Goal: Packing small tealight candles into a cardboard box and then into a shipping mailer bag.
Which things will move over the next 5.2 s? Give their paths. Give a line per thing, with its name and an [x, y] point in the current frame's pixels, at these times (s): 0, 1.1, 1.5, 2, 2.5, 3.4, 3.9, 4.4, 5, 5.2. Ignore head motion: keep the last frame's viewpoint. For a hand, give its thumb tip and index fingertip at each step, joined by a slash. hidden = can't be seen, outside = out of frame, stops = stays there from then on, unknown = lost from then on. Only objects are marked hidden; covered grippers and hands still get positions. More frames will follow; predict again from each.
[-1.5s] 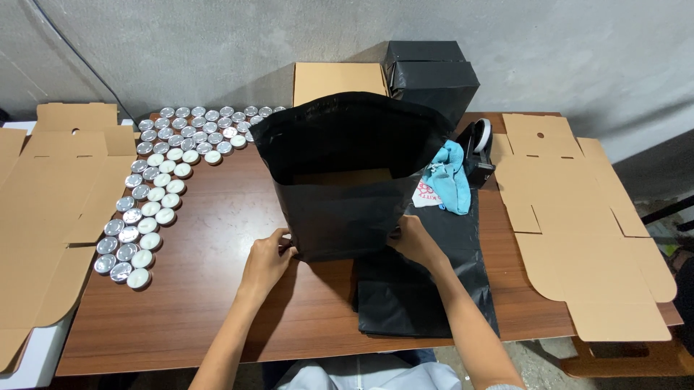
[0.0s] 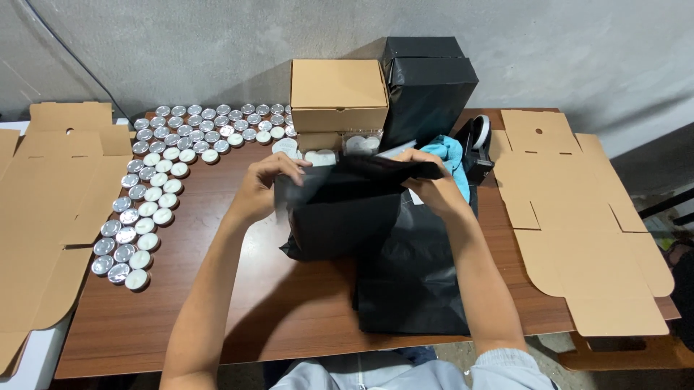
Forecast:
black mailer bag containing a box: [345, 208] [343, 187] [343, 185] [341, 187] [343, 193] [344, 190] [344, 189] [342, 208] [347, 210] [347, 213]
left hand: [306, 184]/[302, 186] [288, 168]/[273, 153] [263, 146]/[263, 145] [276, 172]/[268, 167] [291, 206]/[285, 197] [274, 193]/[276, 192] [272, 194]/[271, 164] [299, 189]/[286, 187] [292, 193]/[292, 206] [296, 199]/[296, 209]
right hand: [388, 175]/[389, 172] [398, 170]/[404, 153] [421, 163]/[422, 156] [414, 163]/[417, 157] [410, 200]/[415, 202] [405, 190]/[404, 191] [411, 176]/[417, 140] [394, 181]/[404, 175] [404, 189]/[407, 190] [403, 197]/[407, 193]

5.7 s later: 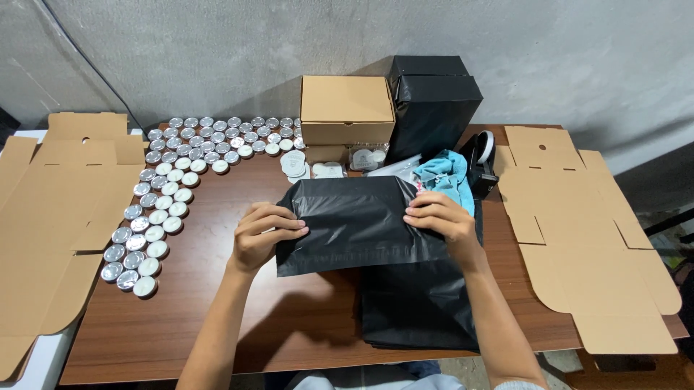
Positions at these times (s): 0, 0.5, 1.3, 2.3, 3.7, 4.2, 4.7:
black mailer bag containing a box: [354, 223] [347, 219] [349, 218] [347, 219] [320, 251] stops
left hand: [301, 225]/[302, 237] [290, 223]/[287, 239] [296, 229]/[279, 209] [298, 220]/[299, 203] [275, 219]/[270, 221] [266, 214]/[273, 217] [276, 221]/[276, 222]
right hand: [414, 221]/[406, 222] [422, 233]/[403, 231] [410, 225]/[428, 195] [391, 236]/[398, 204] [363, 227]/[372, 225] [366, 218]/[370, 229] [361, 225]/[366, 236]

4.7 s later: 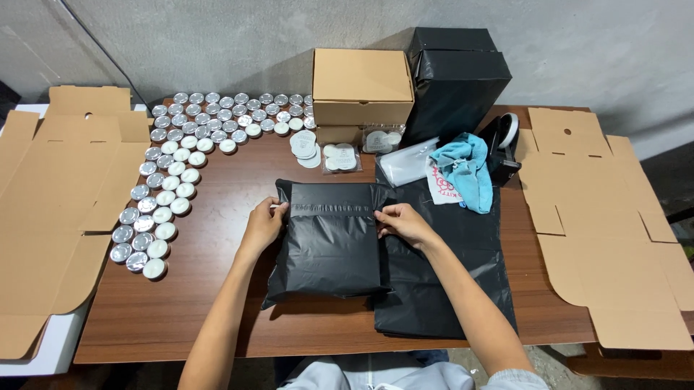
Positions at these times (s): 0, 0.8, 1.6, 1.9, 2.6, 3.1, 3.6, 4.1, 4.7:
piece of clear tape: hidden hidden hidden hidden [508, 166] [509, 166] [507, 167] [442, 152] hidden
left hand: [285, 207]/[285, 208] [309, 181]/[301, 172] [496, 164]/[545, 141] [486, 161]/[531, 136] [505, 180]/[505, 152] [497, 172]/[503, 159] [491, 177]/[498, 162] [439, 159]/[448, 152] [280, 186]/[274, 197]
right hand: [373, 213]/[378, 224] [523, 170]/[523, 172] [513, 174]/[517, 186] [514, 166]/[520, 177] [507, 173]/[509, 181] [507, 171]/[508, 180] [499, 188]/[501, 193] [474, 193]/[476, 179] [383, 198]/[409, 182]

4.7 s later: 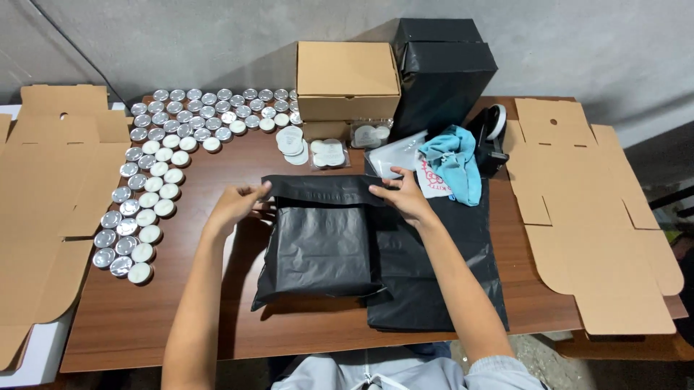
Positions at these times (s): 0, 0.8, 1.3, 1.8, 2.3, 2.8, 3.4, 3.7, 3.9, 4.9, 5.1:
piece of clear tape: hidden hidden [316, 204] [317, 210] [322, 209] [327, 210] [329, 208] [318, 208] [318, 208] hidden hidden
left hand: [269, 184]/[263, 196] [269, 205]/[262, 179] [287, 214]/[295, 207] [285, 213]/[303, 203] [291, 214]/[312, 210] [297, 211]/[316, 208] [292, 214]/[314, 208] [289, 214]/[311, 209] [288, 214]/[312, 209] [272, 193]/[254, 199] [271, 206]/[269, 212]
right hand: [371, 189]/[394, 171] [363, 180]/[364, 172] [329, 205]/[328, 199] [324, 208]/[334, 195] [324, 207]/[332, 198] [334, 212]/[340, 202] [347, 217]/[345, 197] [341, 216]/[322, 209] [342, 216]/[322, 210] [360, 185]/[376, 172] [361, 183]/[379, 178]

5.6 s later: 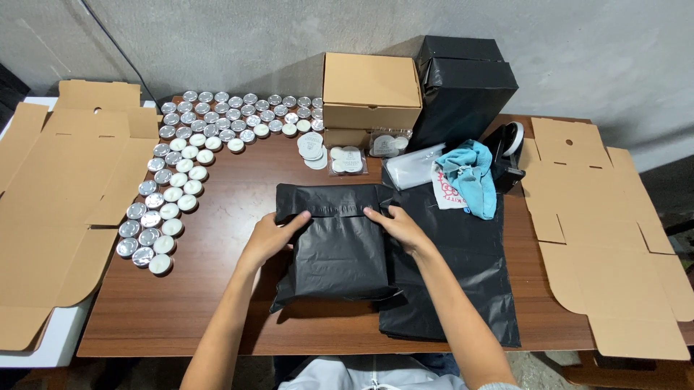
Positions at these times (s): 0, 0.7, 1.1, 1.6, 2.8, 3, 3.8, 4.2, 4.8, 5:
black mailer bag containing a box: [336, 245] [338, 216] [355, 218] [359, 221] [360, 224] [359, 225] [359, 216] [360, 224] [345, 230] [345, 231]
left hand: [315, 210]/[297, 219] [275, 224]/[262, 226] [327, 240]/[312, 176] [350, 244]/[321, 182] [308, 190]/[313, 176] [309, 185]/[329, 184] [307, 200]/[300, 164] [334, 192]/[322, 159] [313, 191]/[315, 164] [322, 176]/[327, 164]
right hand: [373, 209]/[380, 217] [347, 217]/[342, 157] [353, 223]/[328, 168] [369, 227]/[332, 185] [335, 212]/[331, 208] [344, 195]/[334, 190] [367, 231]/[359, 175] [344, 215]/[370, 160] [356, 175]/[361, 146] [337, 164]/[329, 147]

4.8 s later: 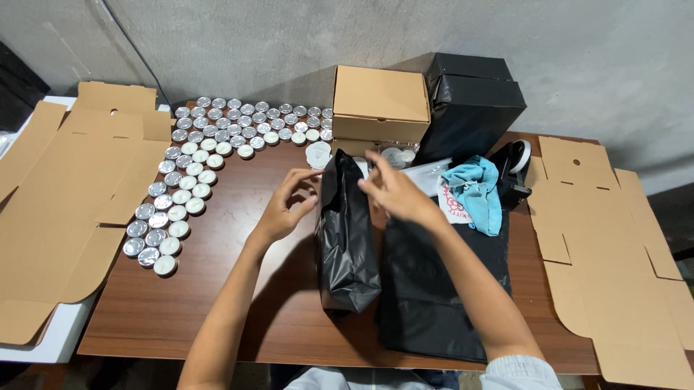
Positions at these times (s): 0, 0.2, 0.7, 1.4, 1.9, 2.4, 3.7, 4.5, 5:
left hand: [319, 198]/[322, 171] [328, 184]/[334, 172] [349, 187]/[324, 177] [329, 159]/[334, 151] [328, 159]/[331, 157] [335, 171]/[333, 158] [345, 173]/[344, 160] [340, 176]/[346, 162] [334, 178]/[339, 180]
right hand: [361, 185]/[367, 156] [343, 173]/[337, 156] [339, 166]/[336, 159] [354, 155]/[346, 153] [346, 153]/[345, 153] [345, 169]/[343, 143] [359, 190]/[353, 159] [343, 181]/[343, 171] [351, 188]/[347, 170]

